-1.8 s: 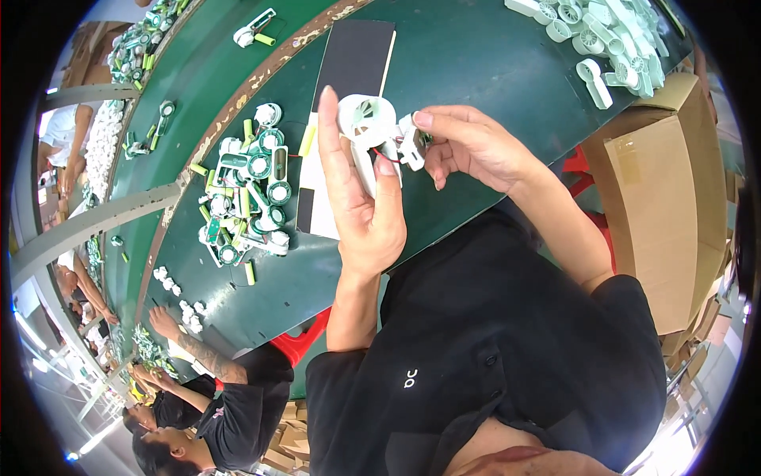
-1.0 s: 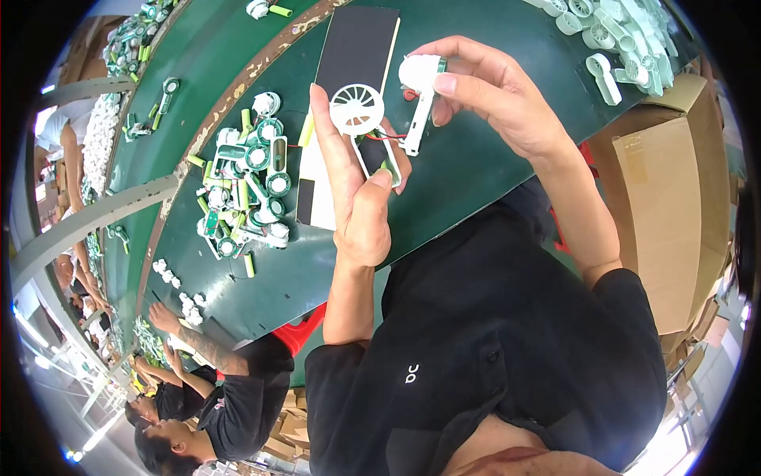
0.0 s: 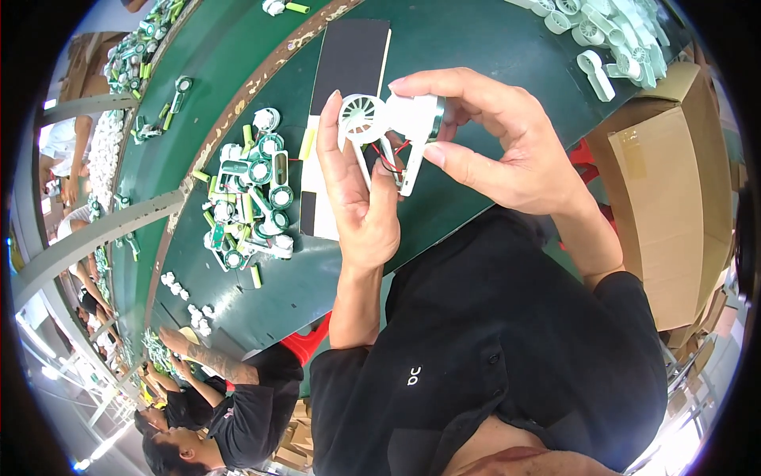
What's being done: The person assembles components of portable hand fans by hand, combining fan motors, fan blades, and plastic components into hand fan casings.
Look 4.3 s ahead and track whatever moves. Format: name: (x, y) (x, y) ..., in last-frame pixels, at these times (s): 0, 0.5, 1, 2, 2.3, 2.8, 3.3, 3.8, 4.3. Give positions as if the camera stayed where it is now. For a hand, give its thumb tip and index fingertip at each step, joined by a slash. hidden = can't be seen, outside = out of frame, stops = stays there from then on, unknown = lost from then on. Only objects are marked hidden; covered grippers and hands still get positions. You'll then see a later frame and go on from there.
mint fan casing with round grille: (367, 137) (373, 138) (368, 130) (381, 132) (375, 126) (394, 123) (410, 136) (395, 134) (415, 128)
green-faced fan motor assembly with battery: (420, 136) (425, 131) (419, 119) (425, 138) (427, 140) (434, 150) (441, 160) (433, 145) (445, 124)
left hand: (387, 160)/(326, 98) (385, 189)/(337, 95) (389, 164)/(327, 95) (406, 170)/(353, 94) (391, 166)/(343, 101) (402, 163)/(371, 109) (399, 153)/(383, 100) (388, 155)/(359, 103) (404, 154)/(379, 99)
right hand: (435, 148)/(402, 93) (442, 146)/(422, 81) (431, 141)/(418, 90) (400, 154)/(411, 145) (398, 149)/(403, 146) (422, 150)/(432, 149) (459, 107)/(454, 93) (447, 160)/(430, 113) (458, 99)/(416, 114)

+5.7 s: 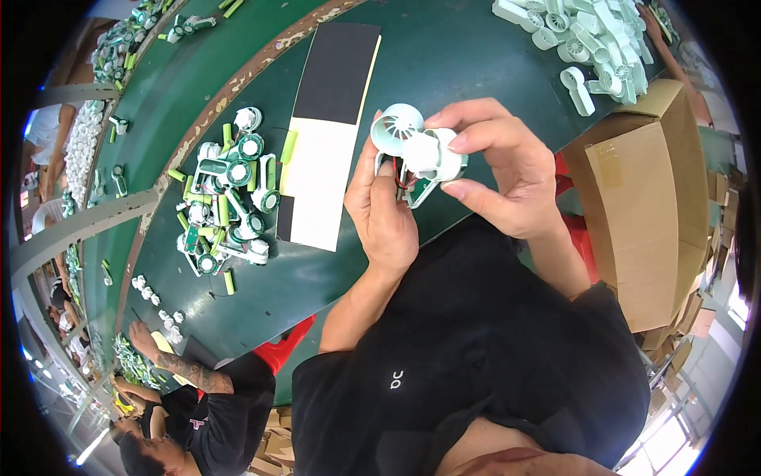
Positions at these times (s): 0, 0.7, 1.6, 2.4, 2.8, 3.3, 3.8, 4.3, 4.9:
mint fan casing with round grille: (394, 142) (405, 133) (423, 147) (455, 157) (454, 159) (449, 169) (455, 162) (421, 137) (328, 98)
green-faced fan motor assembly with battery: (429, 163) (442, 140) (454, 147) (474, 174) (472, 181) (463, 187) (473, 176) (435, 148) (338, 129)
left hand: (384, 162)/(376, 115) (407, 160)/(385, 108) (441, 172)/(412, 108) (449, 190)/(439, 145) (469, 211)/(427, 141) (460, 199)/(432, 144) (461, 195)/(431, 146) (430, 179)/(417, 129) (369, 155)/(338, 104)
right hand: (450, 180)/(453, 140) (452, 150)/(455, 105) (455, 146)/(440, 105) (485, 97)/(472, 118) (492, 97)/(474, 117) (484, 97)/(476, 119) (476, 99)/(486, 124) (449, 80)/(443, 110) (459, 86)/(451, 109)

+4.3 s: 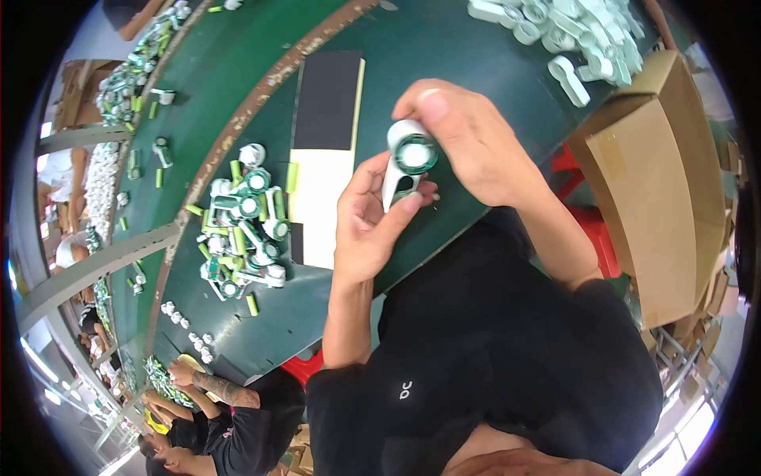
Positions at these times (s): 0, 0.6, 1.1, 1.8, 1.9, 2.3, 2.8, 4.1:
mint fan casing with round grille: (397, 157) (306, 134) (257, 96) (251, 29) (239, 21) hidden hidden outside
green-faced fan motor assembly with battery: (413, 165) (319, 161) (274, 109) (262, 22) (248, 15) hidden hidden outside
green-faced fan motor assembly with battery: (276, 215) (276, 215) (276, 215) (276, 215) (276, 215) (276, 215) (265, 226) (555, 204)
left hand: (416, 195)/(401, 147) (354, 180)/(322, 134) (302, 126)/(268, 109) (267, 32)/(245, 38) (247, 28)/(227, 36) (235, 38)/(222, 30) (262, 264)/(257, 263) (571, 93)/(543, 62)
right hand: (410, 98)/(421, 125) (439, 95)/(439, 118) (422, 104)/(432, 114) (422, 118)/(432, 120) (419, 123)/(428, 123) (422, 118)/(432, 119) (290, 215)/(280, 211) (548, 223)/(554, 183)

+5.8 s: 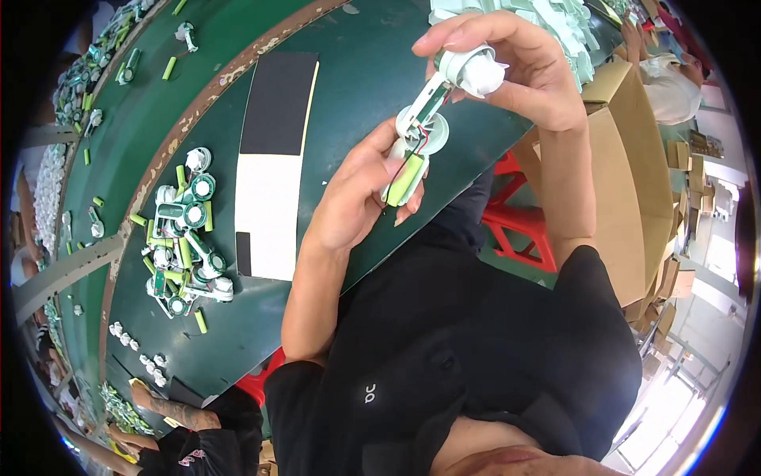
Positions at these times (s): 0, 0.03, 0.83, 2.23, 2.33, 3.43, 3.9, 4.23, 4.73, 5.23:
mint fan casing with round grille: (414, 155) (413, 155) (365, 161) (161, 288) (161, 288) (269, 205) (317, 199) (322, 186) (337, 179) (336, 183)
green-faced fan motor assembly with battery: (449, 83) (451, 84) (410, 105) (192, 256) (191, 255) (305, 181) (347, 160) (341, 129) hidden hidden
small black foam pad: hidden hidden (241, 242) (227, 262) (224, 262) hidden hidden hidden (336, 193) (332, 197)
left hand: (391, 135)/(432, 130) (397, 142)/(429, 126) (381, 206)/(337, 111) (170, 300)/(151, 253) (170, 299)/(151, 253) (278, 224)/(237, 178) (317, 210)/(289, 162) (329, 207)/(307, 158) (348, 207)/(300, 157) (359, 213)/(308, 155)
right hand: (482, 85)/(451, 44) (481, 86)/(451, 46) (439, 111)/(418, 65) (256, 238)/(251, 231) (254, 238)/(250, 231) (319, 204)/(292, 115) (355, 175)/(345, 38) (350, 142)/(346, 51) (370, 188)/(379, 189) (367, 183)/(373, 179)

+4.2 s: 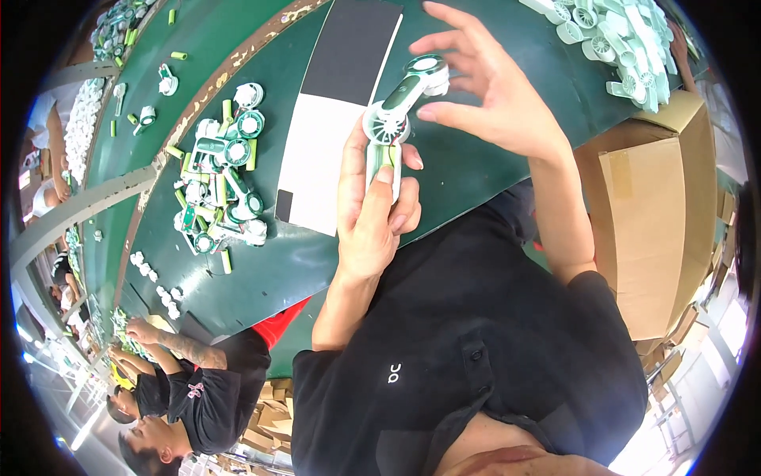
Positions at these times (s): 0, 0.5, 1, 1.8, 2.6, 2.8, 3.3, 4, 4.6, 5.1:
mint fan casing with round grille: (385, 143) (403, 140) (400, 143) (380, 134) (367, 133) (363, 130) (376, 134) (366, 131) (392, 137) (405, 143)
green-faced fan motor assembly with battery: (415, 86) hidden hidden hidden hidden hidden hidden (402, 139) (424, 125) (442, 136)
small black foam pad: hidden (411, 156) (404, 160) (394, 165) (386, 163) (391, 161) (407, 153) hidden hidden (424, 160)
left hand: (387, 167)/(370, 110) (407, 170)/(362, 108) (417, 179)/(371, 107) (398, 178)/(350, 105) (392, 158)/(338, 116) (390, 157)/(334, 115) (396, 156)/(339, 102) (386, 162)/(334, 110) (391, 155)/(358, 102) (409, 156)/(371, 100)
right hand: (424, 101)/(430, 4) (438, 156)/(447, 159) (435, 150)/(442, 147) (409, 143)/(420, 145) (400, 144)/(391, 146) (387, 144)/(383, 146) (423, 145)/(422, 142) (394, 147)/(390, 136) (414, 123)/(429, 86) (454, 107)/(458, 99)

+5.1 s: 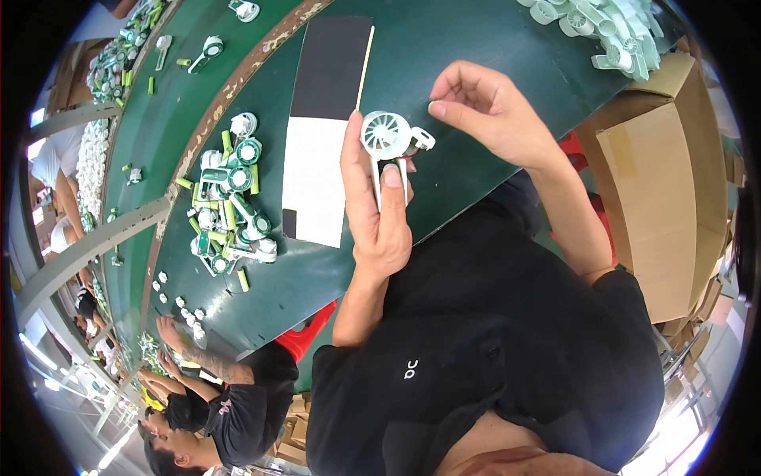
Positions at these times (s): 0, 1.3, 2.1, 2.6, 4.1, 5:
mint fan casing with round grille: (386, 152) (366, 145) (369, 141) (373, 144) (419, 156) (231, 88)
green-faced fan motor assembly with battery: (421, 140) (424, 140) (400, 139) (405, 143) (448, 157) (235, 94)
left hand: (391, 165)/(350, 116) (365, 179)/(320, 110) (377, 161)/(332, 105) (375, 161)/(340, 104) (436, 186)/(406, 144) (260, 108)/(249, 97)
right hand: (432, 109)/(435, 101) (424, 154)/(410, 94) (407, 143)/(393, 102) (409, 140)/(394, 104) (426, 68)/(434, 110) (441, 92)/(447, 98)

